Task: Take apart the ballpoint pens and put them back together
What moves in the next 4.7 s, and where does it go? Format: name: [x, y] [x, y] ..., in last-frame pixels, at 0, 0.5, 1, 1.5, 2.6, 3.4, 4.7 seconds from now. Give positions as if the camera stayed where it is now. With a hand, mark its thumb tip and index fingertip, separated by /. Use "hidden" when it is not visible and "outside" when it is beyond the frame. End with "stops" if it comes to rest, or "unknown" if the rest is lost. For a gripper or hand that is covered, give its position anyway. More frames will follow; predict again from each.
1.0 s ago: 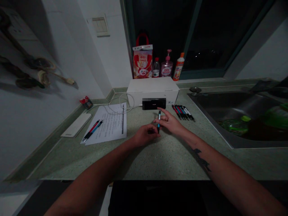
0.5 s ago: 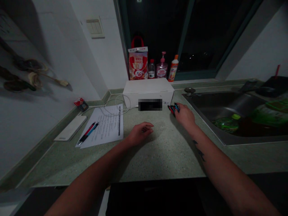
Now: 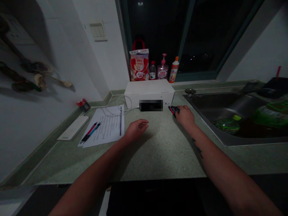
blue ballpoint pen (barrel): [93, 131] [93, 131] [93, 131] [97, 123] stops
left hand: [146, 126]/[148, 124] [137, 121]/[138, 119] [139, 122]/[140, 120] [99, 125]/[96, 121] [96, 128]/[94, 129] [97, 127]/[95, 128] [98, 127]/[97, 128]
right hand: [177, 111]/[177, 108] [156, 118]/[155, 117] [152, 116]/[151, 109] [154, 117]/[151, 115] [161, 115]/[160, 117] [159, 118]/[156, 118] [143, 122]/[142, 114]

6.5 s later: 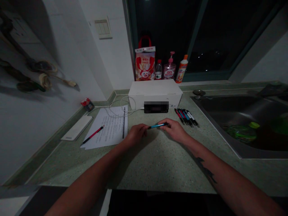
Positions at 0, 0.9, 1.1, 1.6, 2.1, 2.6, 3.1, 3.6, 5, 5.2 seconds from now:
blue ballpoint pen (barrel): [157, 126] [155, 130] [157, 129] [170, 116] [162, 122] [155, 128] [160, 123] [162, 126] [159, 128] [159, 128]
black pen grip section: hidden hidden hidden [148, 124] [158, 144] [156, 144] [156, 144] [156, 144] [152, 133] [149, 129]
thin white ink refill: hidden hidden hidden [154, 120] [165, 145] [165, 145] [165, 145] [165, 145] [157, 135] [156, 129]
left hand: [147, 127]/[148, 134] [150, 128]/[150, 133] [148, 125]/[148, 133] [147, 126]/[148, 126] [157, 140]/[156, 137] [153, 129]/[153, 129] [149, 126]/[151, 124] [153, 134]/[157, 135] [152, 135]/[154, 134] [148, 131]/[151, 129]
right hand: [160, 127]/[158, 125] [157, 128]/[156, 131] [158, 128]/[156, 129] [169, 116]/[168, 113] [162, 122]/[160, 119] [158, 127]/[155, 124] [163, 124]/[161, 122] [165, 126]/[163, 126] [159, 134]/[155, 134] [163, 130]/[160, 131]

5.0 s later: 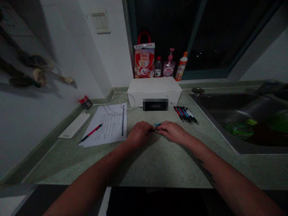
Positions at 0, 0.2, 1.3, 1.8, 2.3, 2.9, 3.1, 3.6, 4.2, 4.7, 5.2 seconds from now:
black pen grip section: [151, 130] [148, 127] [146, 128] [152, 130] [157, 125] [157, 126] [159, 127] [158, 138] [158, 129] [158, 127] [157, 127]
left hand: [151, 133]/[153, 131] [147, 129]/[151, 126] [147, 128]/[149, 128] [156, 133]/[155, 128] [150, 126]/[150, 131] [152, 128]/[152, 131] [148, 125]/[149, 127] [142, 130]/[146, 131] [147, 127]/[148, 127] [151, 128]/[152, 127] [152, 129]/[152, 128]
right hand: [158, 131]/[155, 132] [162, 127]/[159, 128] [165, 133]/[163, 133] [156, 132]/[151, 132] [158, 127]/[157, 125] [157, 127]/[155, 127] [158, 129]/[156, 128] [157, 141]/[154, 138] [158, 132]/[157, 130] [158, 129]/[158, 128] [156, 130]/[155, 125]

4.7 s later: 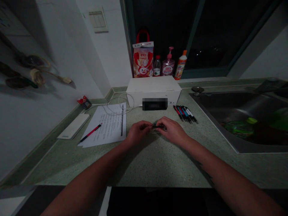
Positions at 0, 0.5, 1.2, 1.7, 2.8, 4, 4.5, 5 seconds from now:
black pen grip section: [157, 127] [157, 127] [156, 126] [156, 126] [161, 142] stops
right hand: [158, 129]/[157, 128] [156, 130]/[154, 125] [156, 129]/[155, 126] [156, 129]/[155, 126] [161, 131]/[161, 133] [159, 132]/[160, 133] [161, 125]/[159, 125] [159, 125]/[158, 124]

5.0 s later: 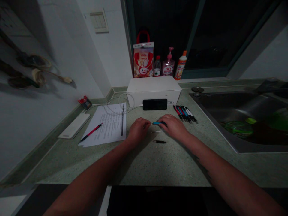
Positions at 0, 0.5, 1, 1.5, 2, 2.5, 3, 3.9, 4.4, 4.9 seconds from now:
blue ballpoint pen (barrel): [158, 123] [159, 121] [167, 115] [164, 118] [163, 119] [165, 117] [162, 121] [158, 126] [156, 126] [156, 125]
black pen grip section: [161, 142] [161, 142] [161, 142] [161, 142] [161, 142] [154, 128] [149, 126] hidden hidden hidden
thin white ink refill: [159, 131] [159, 131] [158, 125] [155, 119] hidden hidden hidden hidden hidden hidden
left hand: [149, 125]/[150, 126] [151, 127]/[152, 123] [150, 127]/[153, 128] [147, 123]/[151, 122] [153, 127]/[150, 114] [154, 131]/[157, 128] [149, 128]/[154, 124] [150, 129]/[154, 126] [150, 128]/[153, 127] [151, 128]/[152, 128]
right hand: [159, 125]/[158, 124] [160, 123]/[157, 120] [167, 117]/[164, 115] [165, 119]/[161, 117] [162, 121]/[159, 118] [165, 119]/[161, 117] [164, 122]/[159, 120] [158, 128]/[155, 126] [157, 126]/[155, 128] [156, 127]/[154, 128]

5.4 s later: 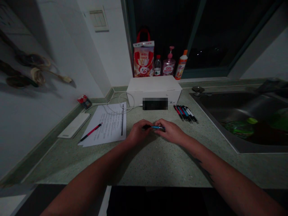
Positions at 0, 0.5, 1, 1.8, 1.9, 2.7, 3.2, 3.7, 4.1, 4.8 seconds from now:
blue ballpoint pen (barrel): [157, 127] [156, 126] [158, 124] [158, 124] [158, 124] [158, 119] [161, 126] [160, 124] [169, 110] [188, 109]
left hand: [151, 128]/[153, 127] [152, 127]/[153, 125] [149, 124]/[148, 123] [148, 123]/[148, 122] [148, 123]/[148, 122] [148, 123]/[147, 123] [160, 142]/[157, 140] [159, 138]/[157, 138] [154, 132]/[156, 129] [130, 115]/[130, 113]
right hand: [156, 130]/[155, 127] [157, 128]/[155, 127] [158, 125]/[157, 125] [158, 125]/[157, 125] [158, 125]/[157, 125] [162, 117]/[163, 115] [160, 118]/[162, 115] [157, 121]/[157, 114] [168, 114]/[168, 110] [186, 109]/[187, 108]

